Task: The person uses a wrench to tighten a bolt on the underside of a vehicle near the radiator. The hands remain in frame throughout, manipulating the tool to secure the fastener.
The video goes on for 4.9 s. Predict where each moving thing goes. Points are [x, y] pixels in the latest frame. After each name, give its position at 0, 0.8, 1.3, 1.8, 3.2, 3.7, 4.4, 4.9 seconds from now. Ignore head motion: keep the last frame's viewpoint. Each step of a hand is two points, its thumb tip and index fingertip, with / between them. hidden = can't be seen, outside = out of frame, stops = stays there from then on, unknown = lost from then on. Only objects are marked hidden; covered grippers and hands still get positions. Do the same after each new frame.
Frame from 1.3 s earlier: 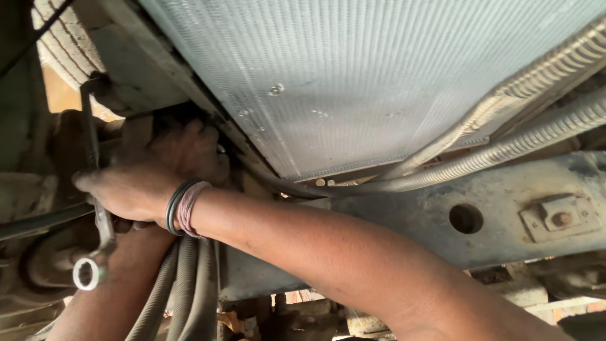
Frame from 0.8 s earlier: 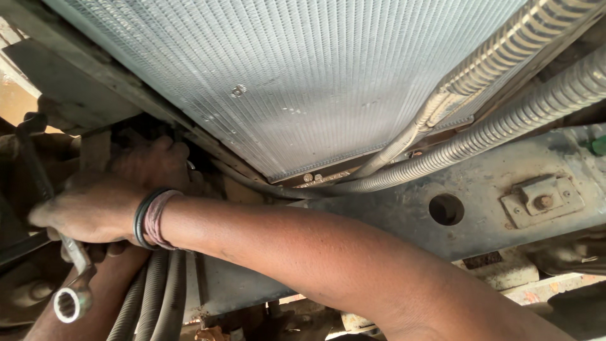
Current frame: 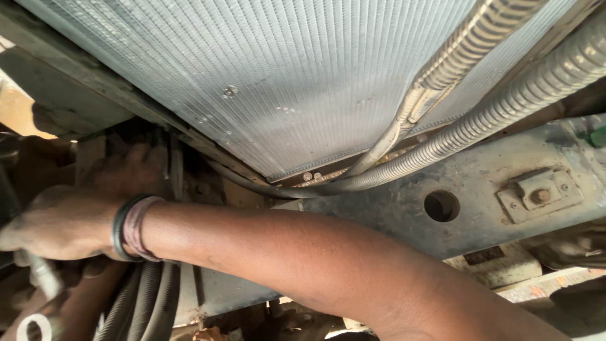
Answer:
metal ring wrench: [19, 232] [95, 135] [73, 177] [29, 213] [83, 149] [25, 218] [28, 215] [35, 217]
left hand: [161, 182]/[153, 159] [164, 156]/[157, 158] [160, 163]/[154, 162] [167, 162]/[164, 150] [146, 170]/[149, 175] [166, 167]/[163, 160] [168, 171]/[165, 153] [164, 168]/[160, 152]
right hand: [2, 241]/[39, 258] [73, 129]/[97, 154] [50, 177]/[58, 198] [31, 211]/[46, 218] [49, 138]/[66, 171] [10, 218]/[43, 232] [7, 204]/[44, 224] [9, 211]/[57, 221]

